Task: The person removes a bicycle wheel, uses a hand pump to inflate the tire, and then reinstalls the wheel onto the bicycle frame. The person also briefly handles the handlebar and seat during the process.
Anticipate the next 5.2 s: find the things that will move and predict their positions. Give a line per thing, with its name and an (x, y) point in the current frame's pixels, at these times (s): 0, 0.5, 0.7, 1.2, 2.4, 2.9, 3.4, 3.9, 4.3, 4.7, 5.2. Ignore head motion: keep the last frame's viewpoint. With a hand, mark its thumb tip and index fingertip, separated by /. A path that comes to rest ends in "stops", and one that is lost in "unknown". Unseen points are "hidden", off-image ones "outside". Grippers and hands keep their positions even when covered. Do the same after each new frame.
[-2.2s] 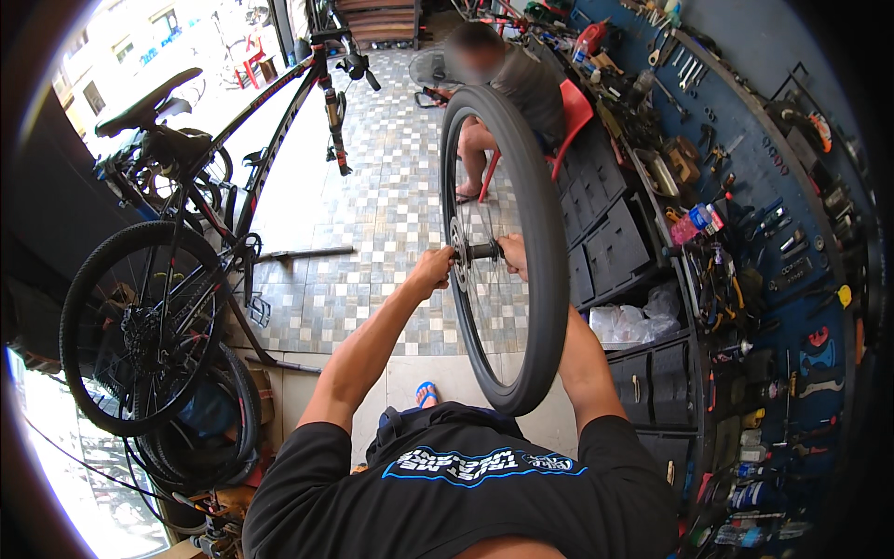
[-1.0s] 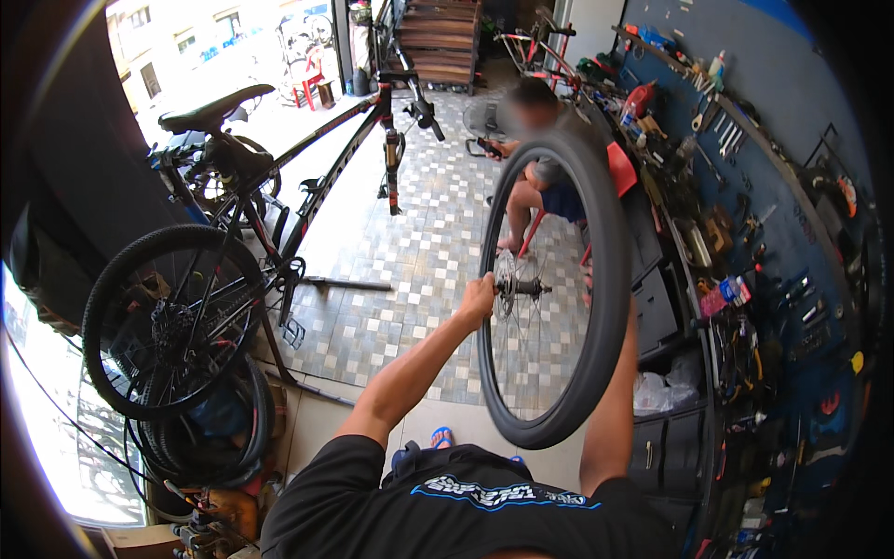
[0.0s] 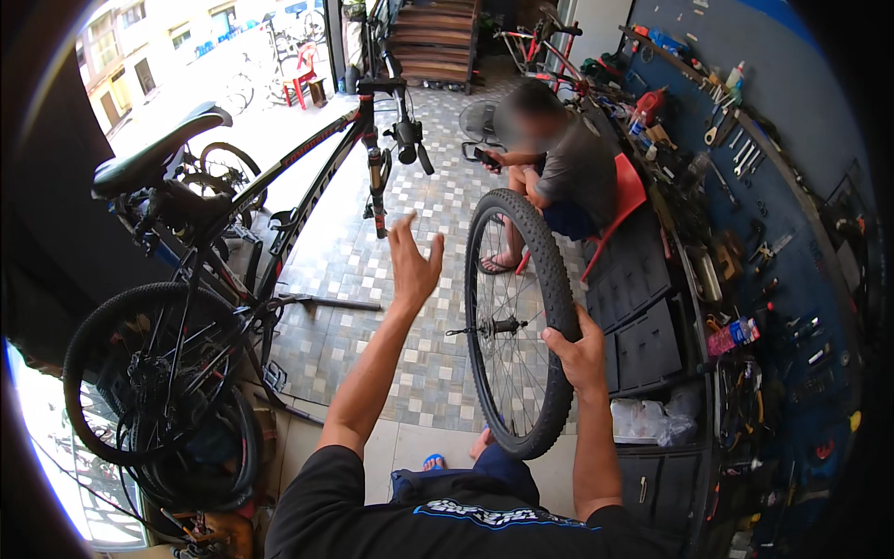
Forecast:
bicycle front wheel with knobby black tire: (514, 324) (495, 200) (463, 176) (411, 155) (299, 142) (290, 179) (292, 187) (295, 189) (299, 187) (276, 175) (270, 178)
black and red mountain bike: (258, 238) (266, 214) (253, 222) (290, 204) (234, 145) (238, 105) (240, 95) (245, 192) (246, 177) (249, 166) (243, 155)
left hand: (437, 241)/(413, 219) (350, 179)/(337, 158) (325, 194)/(309, 174) (364, 169)/(316, 157) (288, 90)/(288, 98) (294, 84)/(297, 82) (295, 67)/(301, 67) (272, 160)/(268, 178) (272, 171)/(273, 175) stops
right hand: (544, 328)/(549, 307) (508, 190)/(506, 179) (467, 161)/(464, 151) (411, 123)/(412, 124) (293, 119)/(289, 113) (273, 168)/(265, 171) (285, 180)/(272, 186) (290, 175)/(283, 187) (295, 167)/(291, 178) (277, 165)/(272, 177) (273, 166)/(267, 179)

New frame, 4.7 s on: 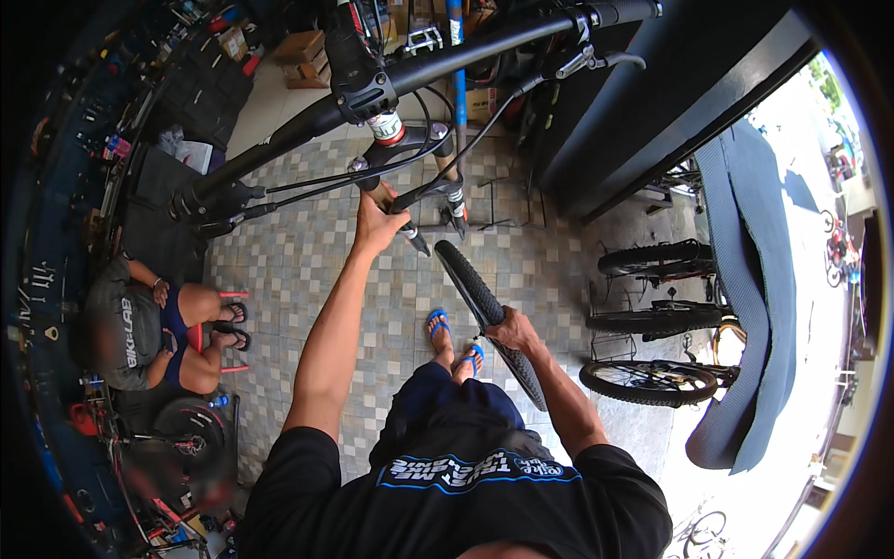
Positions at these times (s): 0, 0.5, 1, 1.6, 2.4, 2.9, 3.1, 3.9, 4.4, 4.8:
bicycle front wheel with knobby black tire: (486, 316) (455, 254) (448, 250) (442, 246) (444, 242) (429, 265) (420, 270) (426, 264) (427, 264) (440, 259)
black and red mountain bike: (370, 101) (387, 107) (391, 106) (375, 95) (416, 89) (415, 95) stops
left hand: (406, 210)/(387, 187) (413, 216)/(397, 196) (414, 214)/(396, 189) (409, 218)/(391, 192) (413, 251)/(428, 254) (416, 254)/(433, 261) (408, 264)/(421, 269) stops
right hand: (488, 330)/(499, 320) (459, 279)/(470, 265) (448, 271)/(463, 256) (435, 274)/(459, 260) (433, 288)/(457, 250) (481, 253)/(480, 243) (462, 239)/(467, 247) (492, 220)/(465, 239) (487, 222)/(464, 246) (485, 225)/(467, 245)

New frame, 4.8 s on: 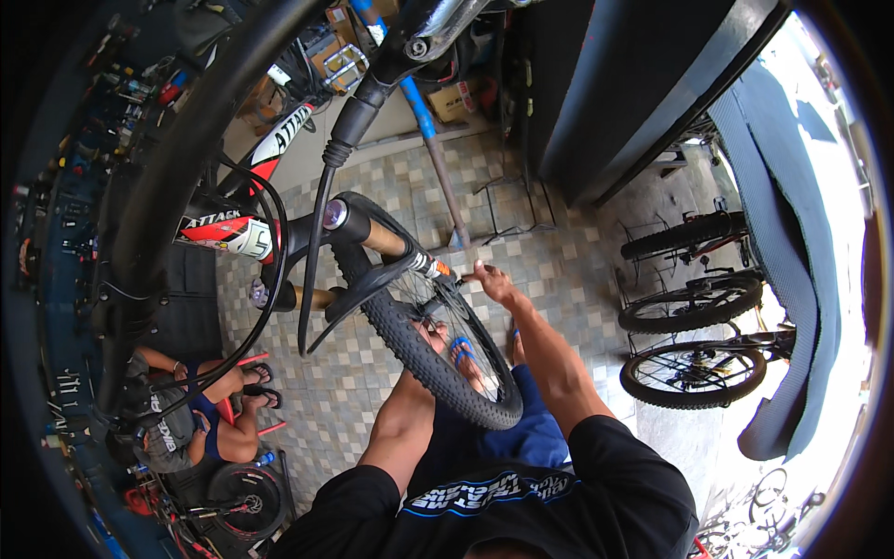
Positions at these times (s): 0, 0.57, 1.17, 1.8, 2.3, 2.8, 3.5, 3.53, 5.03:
left hand: (392, 319)/(406, 323) (387, 320)/(404, 324) (388, 306)/(406, 310) (388, 298)/(408, 302) (394, 314)/(413, 317) (386, 312)/(407, 316) (402, 323)/(417, 327) stops
right hand: (460, 263)/(449, 285) (466, 256)/(438, 274) (444, 263)/(449, 272) (450, 274)/(455, 293) (454, 272)/(464, 276) (454, 288)/(457, 292) (454, 294)/(449, 296) (454, 295)/(449, 295) (457, 272)/(457, 272)

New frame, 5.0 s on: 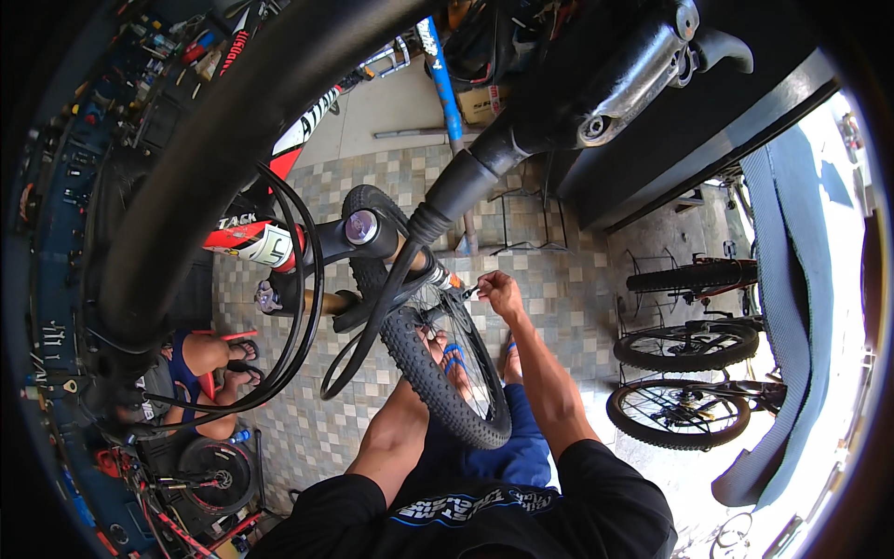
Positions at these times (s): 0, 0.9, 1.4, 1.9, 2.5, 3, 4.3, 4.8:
right hand: (470, 283)/(470, 283) (462, 283)/(457, 284) (455, 277)/(448, 276) (466, 289)/(468, 303) (459, 281)/(457, 291) (465, 284)/(471, 288) (464, 278)/(464, 295) (461, 278)/(460, 297)

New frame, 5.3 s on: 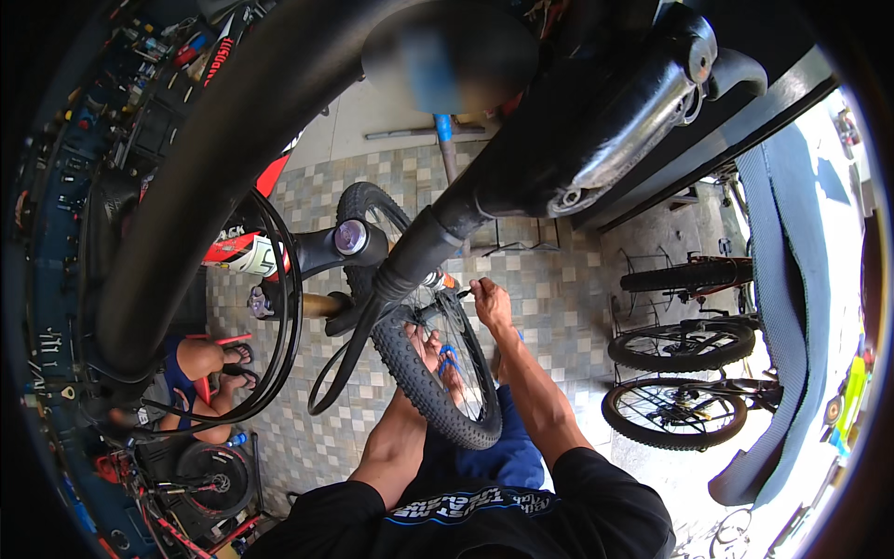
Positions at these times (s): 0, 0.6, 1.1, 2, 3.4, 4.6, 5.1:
bicycle front wheel with knobby black tire: (422, 321) (411, 319) (424, 323) (428, 323) (409, 319) (387, 365) (397, 388)
black and red mountain bike: (244, 246) (244, 246) (244, 246) (244, 246) (244, 246) (210, 267) (224, 236)
left hand: (407, 317)/(416, 323) (427, 321)/(425, 316) (427, 332)/(420, 321) (430, 321)/(430, 317) (415, 293)/(419, 291) (152, 339)/(104, 296) (172, 307)/(128, 275)
right hand: (470, 278)/(476, 288) (471, 278)/(464, 291) (472, 282)/(465, 296) (474, 291)/(484, 293) (467, 247)/(473, 248) (385, 375)/(424, 350) (569, 352)/(592, 326)

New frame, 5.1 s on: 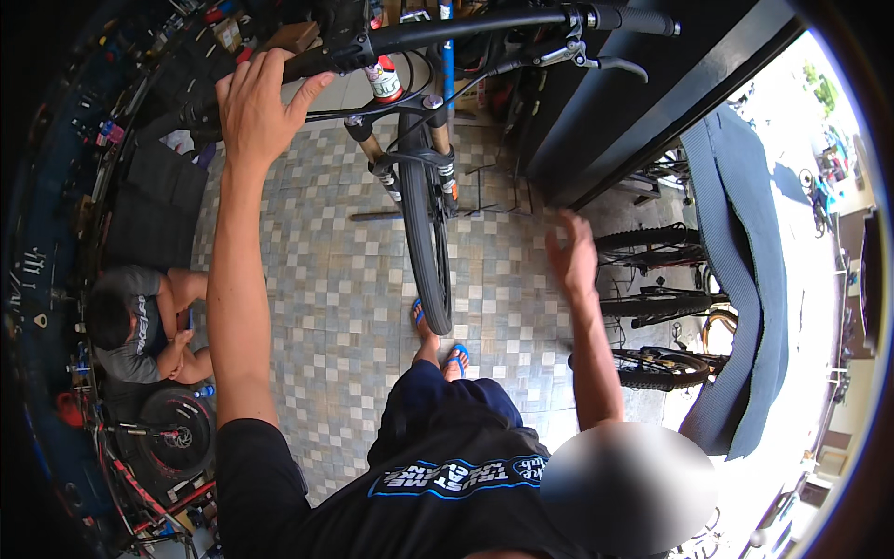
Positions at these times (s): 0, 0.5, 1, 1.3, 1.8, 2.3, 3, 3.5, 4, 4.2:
black and red mountain bike: (374, 59) (385, 55) (383, 55) (384, 55) (385, 52) (387, 52) (389, 49) (386, 49) (397, 49) (390, 56)
left hand: (327, 77)/(295, 56) (338, 73)/(304, 52) (338, 74)/(299, 56) (339, 73)/(300, 58) (344, 72)/(300, 59) (344, 70)/(301, 60) (347, 70)/(301, 64) (343, 70)/(297, 65) (363, 66)/(311, 64) (361, 73)/(309, 70)
right hand: (549, 231)/(566, 211) (633, 69)/(624, 1) (642, 70)/outside (639, 68)/outside (633, 63)/outside (634, 62)/outside (637, 48)/outside (593, 66)/outside (432, 229)/(461, 212) (472, 317)/(489, 298)

